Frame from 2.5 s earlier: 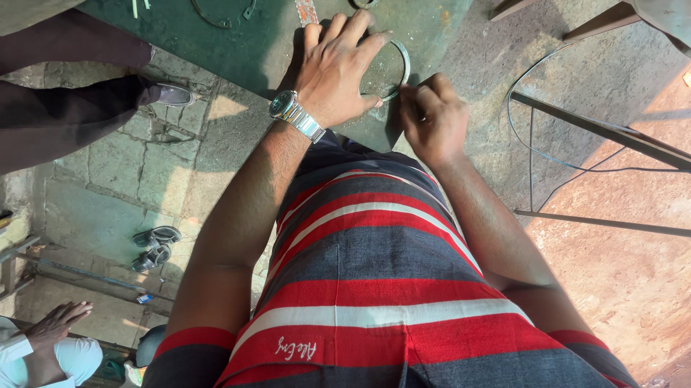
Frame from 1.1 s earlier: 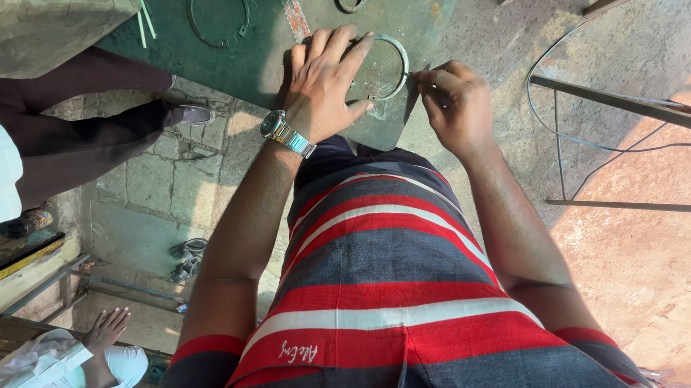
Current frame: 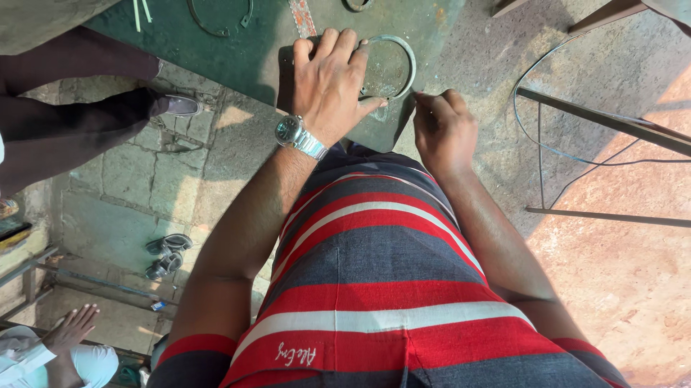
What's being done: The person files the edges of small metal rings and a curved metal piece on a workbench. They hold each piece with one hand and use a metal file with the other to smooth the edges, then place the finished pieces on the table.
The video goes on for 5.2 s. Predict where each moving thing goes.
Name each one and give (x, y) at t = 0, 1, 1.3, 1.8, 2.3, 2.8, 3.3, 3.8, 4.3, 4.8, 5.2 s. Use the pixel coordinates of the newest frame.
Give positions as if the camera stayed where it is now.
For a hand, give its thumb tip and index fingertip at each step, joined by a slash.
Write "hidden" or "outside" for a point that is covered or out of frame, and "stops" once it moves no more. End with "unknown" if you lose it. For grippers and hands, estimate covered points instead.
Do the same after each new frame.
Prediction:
large metal circlip ring: (385, 67) (384, 69) (386, 67) (385, 68) (383, 70) (382, 72) (386, 69) (386, 68) (386, 68) (370, 77) (371, 81)
small dark filing tool: (415, 94) (420, 73) (417, 80) (423, 80) (410, 90) (401, 96) (423, 77) (410, 89) (409, 93) (427, 86) (406, 81)
left hand: (383, 105)/(362, 43) (374, 107)/(368, 55) (378, 97)/(370, 53) (381, 99)/(380, 40) (379, 102)/(380, 43) (376, 104)/(379, 44) (381, 102)/(383, 44) (383, 99)/(384, 39) (380, 101)/(383, 41) (384, 101)/(354, 50) (382, 117)/(370, 44)
right hand: (421, 105)/(419, 97) (421, 86)/(424, 80) (414, 85)/(421, 87) (425, 94)/(425, 89) (411, 97)/(416, 101) (403, 114)/(405, 105) (427, 92)/(429, 83) (413, 105)/(415, 96) (413, 114)/(412, 100) (431, 97)/(435, 89) (408, 93)/(411, 86)

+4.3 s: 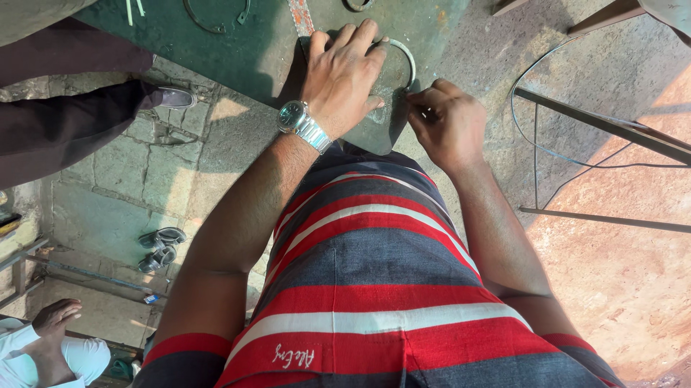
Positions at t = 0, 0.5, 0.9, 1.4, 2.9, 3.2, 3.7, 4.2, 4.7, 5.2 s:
large metal circlip ring: (385, 69) (369, 78) (370, 82) (372, 83) (373, 85) (373, 86) (368, 80) (368, 76) (386, 71) (374, 69)
small dark filing tool: (408, 95) (425, 88) (405, 82) (407, 82) (404, 83) (417, 80) (425, 83) (429, 79) (426, 77) (410, 77)
left hand: (379, 102)/(383, 42) (383, 102)/(354, 51) (381, 118)/(371, 45) (382, 121)/(370, 51) (383, 122)/(371, 52) (377, 125)/(370, 61) (369, 123)/(365, 114) (360, 56)/(353, 58) (398, 108)/(384, 27) (379, 98)/(387, 26)
right hand: (411, 115)/(410, 102) (430, 99)/(434, 92) (407, 94)/(410, 88) (409, 96)/(412, 87) (408, 96)/(411, 87) (421, 89)/(424, 83) (431, 94)/(433, 87) (433, 90)/(436, 83) (434, 88)/(434, 78) (419, 87)/(422, 80)

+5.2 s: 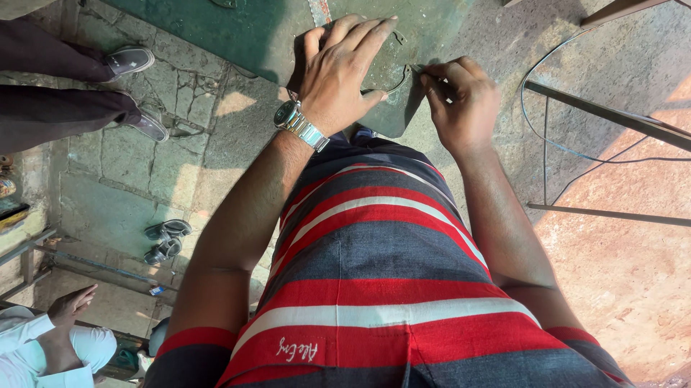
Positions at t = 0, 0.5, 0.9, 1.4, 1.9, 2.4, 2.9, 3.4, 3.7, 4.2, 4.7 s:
large metal circlip ring: (380, 61) (381, 67) (381, 70) (381, 72) (380, 71) (379, 71) (377, 72) stops
small dark filing tool: (417, 69) (416, 74) (413, 87) (412, 79) (412, 83) (407, 92) (403, 94) (404, 93) (402, 93) (404, 89) (405, 84)
left hand: (385, 91)/(393, 17) (390, 93)/(398, 21) (385, 98)/(395, 26) (386, 102)/(395, 33) (384, 102)/(396, 35) (382, 103)/(392, 35) (381, 104)/(389, 36) (378, 107)/(382, 41) stops
right hand: (426, 79)/(429, 72) (424, 81)/(425, 76) (416, 98)/(417, 91) (418, 87)/(419, 83) (418, 95)/(419, 89) (411, 99)/(412, 94) (409, 102)/(408, 95) (413, 102)/(411, 95) (409, 102)/(405, 93) (413, 97)/(409, 89) (418, 92)/(411, 86)

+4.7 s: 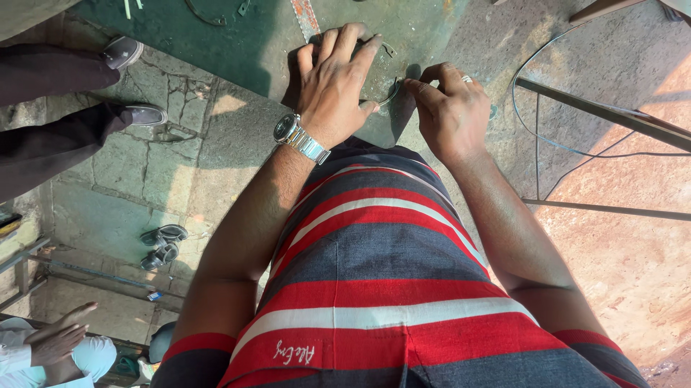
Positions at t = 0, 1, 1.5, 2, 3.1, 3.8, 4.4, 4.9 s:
large metal circlip ring: (370, 74) (367, 75) (368, 74) (366, 71) (370, 57) (374, 57) (373, 61) (367, 66)
small dark filing tool: (402, 82) (394, 83) (398, 86) (393, 86) (407, 57) (397, 84) (401, 82) (394, 84)
left hand: (377, 106)/(378, 40) (374, 109)/(373, 43) (375, 107)/(375, 40) (374, 103)/(372, 36) (390, 89)/(361, 19) (377, 94)/(364, 22) (377, 99)/(364, 30) (371, 100)/(359, 34)
right hand: (414, 90)/(408, 84) (409, 100)/(398, 85) (409, 97)/(401, 87) (403, 95)/(397, 84) (413, 70)/(409, 59) (404, 89)/(401, 82) (403, 89)/(405, 83) (394, 98)/(396, 90)

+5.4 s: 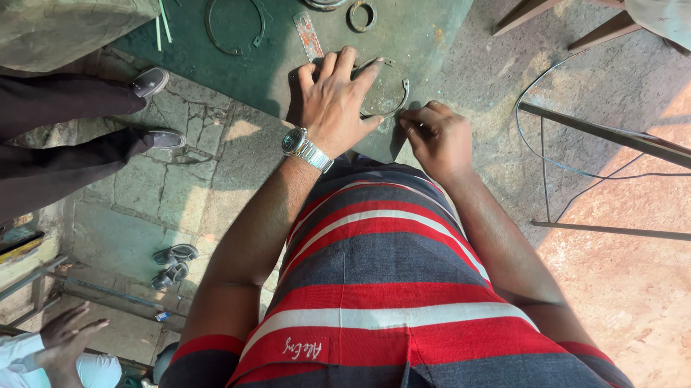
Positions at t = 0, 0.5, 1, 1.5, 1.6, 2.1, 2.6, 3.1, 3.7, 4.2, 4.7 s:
small dark filing tool: (397, 115) (426, 88) (423, 83) (421, 82) (418, 92) (421, 96) (408, 112) (406, 113) (413, 102) stops
left hand: (379, 121)/(380, 62) (387, 119)/(370, 43) (387, 118)/(376, 56) (390, 119)/(378, 58) (390, 119)/(378, 58) (390, 120)/(377, 61) (388, 121)/(375, 63) (389, 120)/(375, 63) (389, 118)/(371, 60) (389, 117)/(374, 53) (387, 114)/(370, 50)
right hand: (406, 126)/(405, 117) (438, 100)/(437, 93) (433, 93)/(427, 84) (430, 94)/(426, 92) (428, 97)/(423, 98) (424, 103)/(423, 109) (412, 116)/(417, 120) (413, 120)/(412, 114) (414, 114)/(415, 114) (414, 115)/(413, 109) (410, 113)/(409, 105)

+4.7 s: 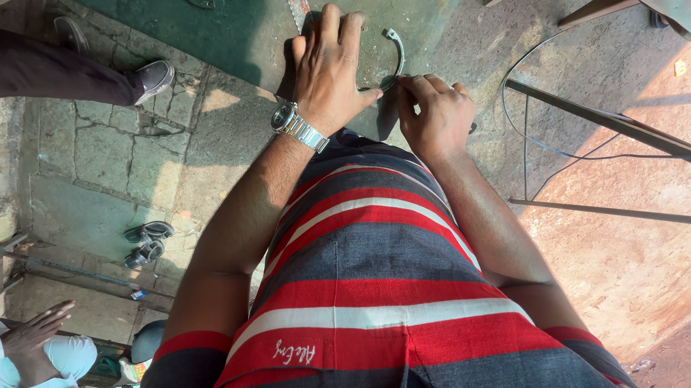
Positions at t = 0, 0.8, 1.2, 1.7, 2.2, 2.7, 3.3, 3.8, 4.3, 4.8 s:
small dark filing tool: (399, 80) (396, 86) (414, 71) (405, 47) (399, 74) (412, 58) (405, 66) stops
left hand: (376, 92)/(362, 21) (376, 94)/(361, 21) (378, 94)/(360, 29) (363, 85)/(364, 7) (368, 89)/(370, 15) (368, 87)/(375, 13) (369, 88)/(377, 18) stops
right hand: (401, 92)/(400, 83) (400, 96)/(400, 89) (423, 82)/(419, 75) (413, 56)/(412, 48) (399, 78)/(407, 86) (416, 69)/(416, 68) (410, 78)/(409, 71) (410, 81)/(409, 71) (408, 81)/(408, 73) (408, 75)/(411, 72)

